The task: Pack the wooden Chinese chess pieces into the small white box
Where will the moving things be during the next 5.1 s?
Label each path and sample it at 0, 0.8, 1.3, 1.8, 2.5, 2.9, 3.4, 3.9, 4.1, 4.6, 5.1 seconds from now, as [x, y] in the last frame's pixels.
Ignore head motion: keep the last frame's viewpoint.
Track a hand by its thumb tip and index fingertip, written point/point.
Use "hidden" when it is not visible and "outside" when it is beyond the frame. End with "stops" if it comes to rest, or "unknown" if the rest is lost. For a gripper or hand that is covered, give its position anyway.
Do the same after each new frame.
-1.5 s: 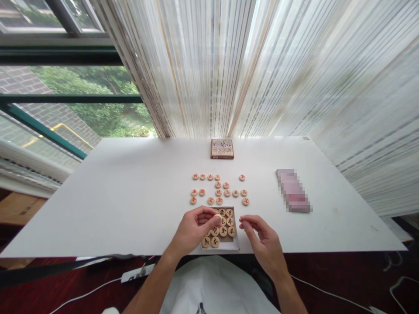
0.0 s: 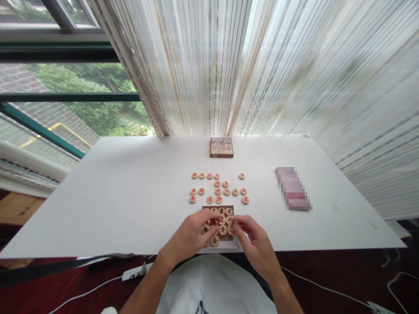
wooden chess piece with black character: [226, 222] [222, 238] stops
left hand: [220, 229]/[226, 218] [217, 235]/[220, 236] [216, 234]/[220, 235] [218, 235]/[221, 236] [224, 233]/[228, 234] [223, 237]/[223, 230] [220, 231]/[223, 231] [219, 228]/[223, 226] [209, 219]/[213, 216] [209, 239]/[213, 228] [218, 246]/[225, 240]
right hand: [235, 225]/[231, 220] [227, 237]/[226, 242] [225, 237]/[227, 244] [229, 234]/[227, 238] [232, 232]/[231, 232] [231, 237]/[231, 235] [228, 239]/[227, 239] [229, 233]/[227, 236] [238, 217]/[235, 217] [237, 193]/[234, 191] [236, 195]/[234, 193]

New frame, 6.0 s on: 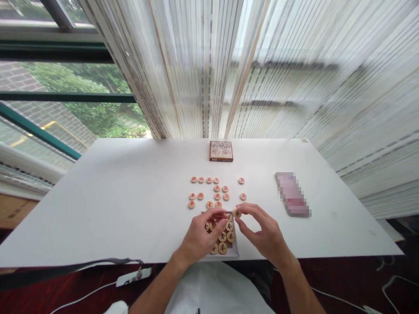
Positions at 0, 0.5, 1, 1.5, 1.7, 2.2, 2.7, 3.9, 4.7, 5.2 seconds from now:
wooden chess piece with black character: [237, 213] [228, 218] [228, 219] [228, 221] [228, 222] [226, 221] [219, 212] hidden [232, 248] [231, 247]
left hand: [225, 221]/[227, 214] [228, 219]/[229, 215] [227, 224]/[229, 214] [227, 225]/[230, 217] [228, 227]/[230, 218] [228, 224]/[226, 220] [219, 214]/[219, 208] [234, 249]/[234, 248] [204, 228]/[205, 221] [206, 258]/[203, 216]
right hand: [240, 219]/[236, 210] [232, 226]/[228, 218] [233, 226]/[230, 218] [232, 224]/[229, 220] [231, 223]/[230, 219] [233, 225]/[228, 221] [241, 225]/[238, 224] [235, 230]/[232, 229] [235, 244]/[230, 234] [237, 235]/[235, 221]

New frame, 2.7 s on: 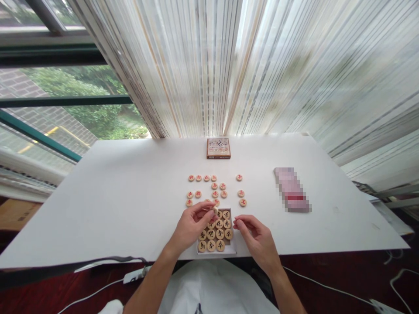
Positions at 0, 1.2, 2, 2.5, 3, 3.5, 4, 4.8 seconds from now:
wooden chess piece with black character: [215, 209] hidden [228, 244] [230, 237] stops
left hand: [215, 211]/[216, 206] [231, 247]/[231, 245] [201, 226]/[202, 219] [203, 256]/[200, 214] [203, 254]/[203, 217] [204, 254]/[203, 214] [203, 238]/[201, 217] [193, 226]/[200, 217]
right hand: [238, 222]/[235, 221] [233, 227]/[230, 226] [233, 241]/[227, 231] [235, 232]/[233, 218] [231, 231]/[228, 219] [228, 229]/[227, 219] [221, 225]/[216, 212] [232, 223]/[228, 215]

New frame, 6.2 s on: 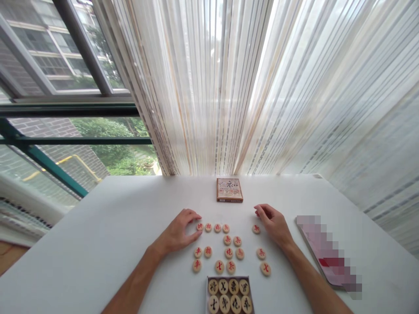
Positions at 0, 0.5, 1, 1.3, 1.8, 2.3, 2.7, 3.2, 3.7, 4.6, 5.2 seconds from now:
wooden chess piece with red character: [200, 228] [198, 224] [206, 227] [206, 226] [214, 229] [221, 235] [227, 240] [231, 243] [234, 241] [229, 248] hidden
left hand: [198, 232]/[201, 220] [201, 227]/[201, 221] [209, 231]/[209, 223] [209, 230]/[209, 221] [214, 235]/[217, 224] [223, 251]/[226, 237] [204, 233]/[206, 227] [195, 220]/[195, 223] [195, 219]/[195, 223] [214, 266]/[211, 264] [207, 285]/[209, 282]
right hand: [257, 207]/[254, 210] [256, 208]/[254, 210] [256, 208]/[254, 210] [256, 208]/[254, 210] [240, 234]/[235, 229] [228, 252]/[219, 247] [235, 245]/[225, 240] [231, 248]/[229, 242] [233, 243]/[232, 242] [230, 248]/[228, 246] [226, 282]/[217, 284]

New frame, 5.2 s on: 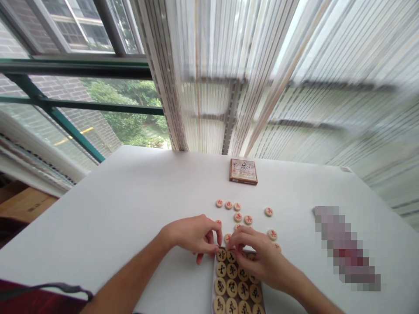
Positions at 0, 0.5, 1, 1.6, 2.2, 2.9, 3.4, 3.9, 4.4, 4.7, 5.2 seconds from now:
wooden chess piece with red character: [277, 249] [277, 249] [277, 249] [277, 249] [277, 249] [277, 249] [277, 249] [277, 249] [278, 250] [285, 235] [284, 222]
left hand: [216, 253]/[218, 251] [218, 265]/[215, 250] [216, 267]/[222, 248] [220, 262]/[220, 248] [223, 263]/[220, 247] [221, 264]/[220, 248] [220, 231]/[216, 226] [218, 210]/[214, 210] stops
right hand: [237, 254]/[228, 254] [228, 263]/[223, 263] [226, 257]/[220, 259] [227, 265]/[220, 263] [227, 261]/[219, 261] [228, 261]/[222, 261] [236, 246]/[231, 247] [274, 219]/[281, 228] [276, 247]/[288, 247] [282, 231]/[289, 233] [281, 221]/[280, 221]

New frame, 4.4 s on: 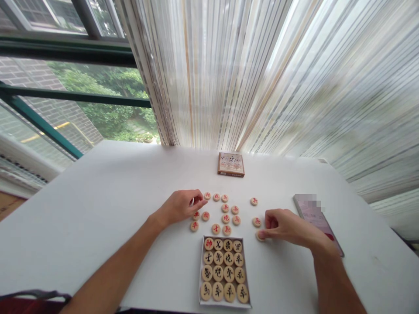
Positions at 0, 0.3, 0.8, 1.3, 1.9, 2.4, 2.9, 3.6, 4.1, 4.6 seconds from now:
wooden chess piece with red character: [261, 235] [268, 222] [268, 210] [239, 210] [224, 216] [223, 214] [223, 213] [223, 213] [224, 215] [225, 217]
left hand: [206, 202]/[202, 204] [206, 201]/[202, 204] [206, 201]/[203, 203] [217, 209]/[215, 209] [224, 217]/[222, 213] [222, 219]/[223, 210] [221, 218]/[224, 209] [221, 217]/[223, 209] [221, 220]/[223, 211] [223, 225]/[226, 215]
right hand: [259, 233]/[271, 232] [266, 218]/[272, 219] [265, 209]/[264, 209] [239, 217]/[235, 211] [225, 224]/[223, 215] [226, 221]/[223, 211] [227, 219]/[223, 209] [229, 215]/[225, 209] [229, 213]/[227, 213] [225, 219]/[228, 217]

